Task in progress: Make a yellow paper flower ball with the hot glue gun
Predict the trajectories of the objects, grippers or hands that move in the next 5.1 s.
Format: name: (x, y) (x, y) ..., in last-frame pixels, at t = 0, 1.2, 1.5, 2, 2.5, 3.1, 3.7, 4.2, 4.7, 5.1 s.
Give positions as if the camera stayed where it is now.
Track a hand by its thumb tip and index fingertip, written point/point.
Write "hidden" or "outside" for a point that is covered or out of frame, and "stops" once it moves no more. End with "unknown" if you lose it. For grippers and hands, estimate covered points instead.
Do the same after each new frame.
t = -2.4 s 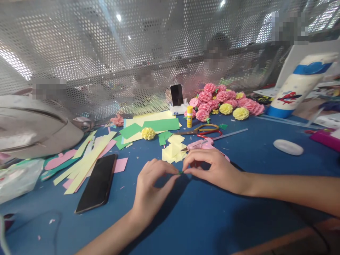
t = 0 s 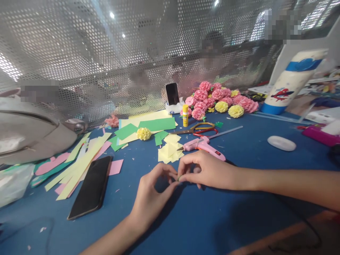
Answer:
yellow paper flower ball: (144, 134) (144, 134) (146, 132) (167, 142) (190, 163) (192, 171) (200, 174) (176, 161) (177, 163) (182, 165)
small green paper leaf: (178, 181) (177, 170) (186, 163) (195, 134) (195, 149) (191, 153) (191, 155) (200, 143) (196, 154) (194, 152)
left hand: (179, 180)/(177, 177) (154, 149)/(153, 144) (149, 134)/(142, 124) (165, 140)/(168, 134) (185, 157)/(192, 151) (185, 160)/(196, 159) (192, 166)/(201, 161) (169, 161)/(179, 146) (169, 164)/(181, 148) (173, 167)/(187, 149)
right hand: (179, 181)/(181, 181) (179, 173)/(179, 170) (189, 164)/(190, 164) (199, 133)/(198, 134) (200, 148)/(202, 149) (197, 152)/(197, 153) (194, 155)/(193, 157) (202, 143)/(202, 145) (199, 156)/(201, 155) (197, 154)/(198, 155)

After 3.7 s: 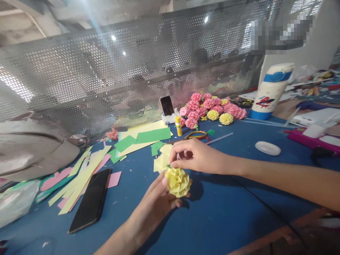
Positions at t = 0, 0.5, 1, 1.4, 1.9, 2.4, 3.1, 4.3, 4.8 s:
yellow paper flower ball: (178, 182) (158, 172) (158, 174) (162, 175) (171, 183) (170, 182) (154, 174) (151, 175) (151, 175)
small green paper leaf: (169, 166) (171, 157) (167, 167) (167, 165) (169, 163) (169, 163) (167, 159) (164, 183) (163, 182)
left hand: (169, 175)/(181, 171) (150, 172)/(162, 159) (150, 175)/(162, 161) (153, 177)/(167, 161) (164, 186)/(177, 173) (163, 188)/(172, 170) (145, 173)/(157, 168) (163, 183)/(163, 186) (161, 182)/(159, 187)
right hand: (172, 166)/(171, 168) (172, 157)/(173, 158) (169, 168)/(171, 167) (169, 166)/(170, 166) (171, 163)/(171, 163) (171, 163)/(172, 163) (168, 161)/(162, 158) (167, 181)/(166, 184) (165, 180)/(163, 184)

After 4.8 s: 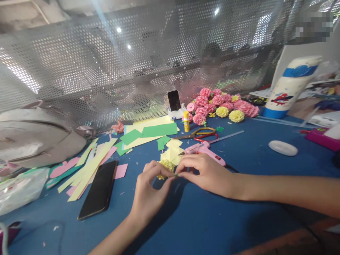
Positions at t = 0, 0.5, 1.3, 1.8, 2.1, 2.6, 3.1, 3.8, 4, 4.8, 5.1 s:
yellow paper flower ball: (166, 167) (166, 167) (175, 174) (177, 177) (180, 178) (175, 171) (167, 166) (142, 155) (142, 156) (142, 162) (145, 163)
small green paper leaf: (176, 176) (179, 162) (180, 169) (178, 169) (173, 165) (166, 159) (163, 150) (169, 177) (163, 178) stops
left hand: (174, 175)/(172, 181) (171, 175)/(164, 154) (182, 186)/(177, 163) (188, 190)/(177, 165) (191, 190)/(182, 169) (180, 175)/(180, 164) (170, 167)/(170, 157) (147, 156)/(144, 150) (148, 157)/(144, 150) (151, 164)/(145, 153) (155, 168)/(146, 152)
right hand: (179, 174)/(177, 177) (179, 160)/(180, 164) (184, 167)/(184, 168) (184, 167)/(186, 169) (184, 165)/(185, 166) (189, 137)/(187, 141) (168, 149)/(165, 149) (169, 169)/(166, 177) (174, 146)/(176, 150) (205, 157)/(207, 158) (206, 158)/(195, 152)

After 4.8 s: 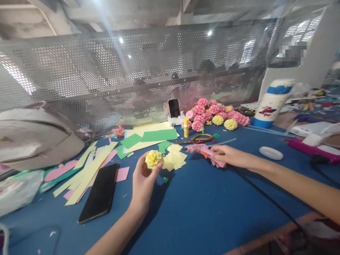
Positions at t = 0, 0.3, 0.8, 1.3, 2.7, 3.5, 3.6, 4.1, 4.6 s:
yellow paper flower ball: (154, 159) (157, 160) (164, 162) (166, 163) (166, 160) (170, 161) stops
pink hot glue gun: (203, 150) (202, 149) (195, 142) (191, 140) (201, 140) stops
left hand: (162, 162)/(154, 152) (165, 165)/(156, 152) (171, 168)/(163, 153) (174, 169)/(164, 154) (172, 166)/(166, 152) (175, 166)/(169, 152) stops
right hand: (207, 157)/(208, 159) (209, 157)/(198, 153) (204, 151)/(200, 155) (198, 152)/(195, 155) (205, 147)/(201, 158) (205, 150)/(206, 161) stops

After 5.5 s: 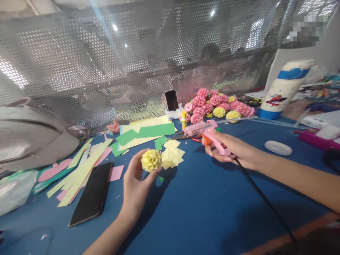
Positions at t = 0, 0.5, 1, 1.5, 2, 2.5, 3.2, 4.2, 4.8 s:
yellow paper flower ball: (151, 161) (151, 161) (151, 161) (151, 161) (151, 160) (151, 161) (147, 159) (144, 157) (149, 160)
small green paper leaf: (161, 179) (161, 179) (161, 179) (161, 179) (161, 179) (161, 179) (161, 179) (166, 180) (167, 163)
pink hot glue gun: (206, 131) (220, 131) (226, 133) (225, 135) (223, 138) (225, 141) stops
left hand: (160, 166)/(149, 151) (159, 167)/(149, 152) (159, 166)/(149, 152) (159, 166)/(149, 151) (159, 166)/(150, 152) (160, 166)/(150, 152) (155, 164)/(145, 150) (153, 162)/(141, 149) (157, 166)/(147, 151)
right hand: (209, 132)/(204, 146) (230, 145)/(223, 143) (238, 140)/(224, 137) (238, 140)/(225, 138) (234, 140)/(226, 140) (236, 143)/(230, 146) (212, 169)/(208, 171) (168, 182)/(164, 179) (169, 161)/(168, 163)

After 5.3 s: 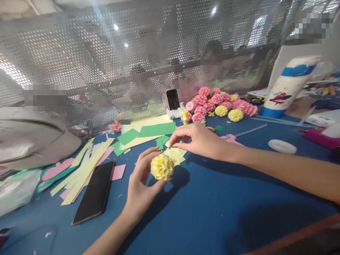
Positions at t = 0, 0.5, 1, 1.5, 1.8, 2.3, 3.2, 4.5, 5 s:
yellow paper flower ball: (162, 167) (171, 174) (172, 175) (174, 177) (174, 178) (173, 177) (166, 169) (166, 169) (169, 170)
small green paper leaf: (168, 147) (169, 151) (171, 156) (171, 158) hidden hidden (166, 154) hidden hidden
left hand: (170, 175)/(163, 155) (172, 181)/(172, 157) (173, 181)/(175, 159) (174, 184)/(177, 163) (176, 185)/(178, 163) (174, 184)/(175, 163) (173, 178)/(167, 155) (175, 179)/(170, 159) (176, 179)/(172, 163)
right hand: (176, 144)/(169, 147) (176, 148)/(170, 151) (175, 153)/(168, 156) (174, 154)/(168, 157) (174, 156)/(168, 159) (172, 161)/(164, 159) (173, 154)/(170, 153) (172, 160)/(166, 162) (172, 159)/(166, 161)

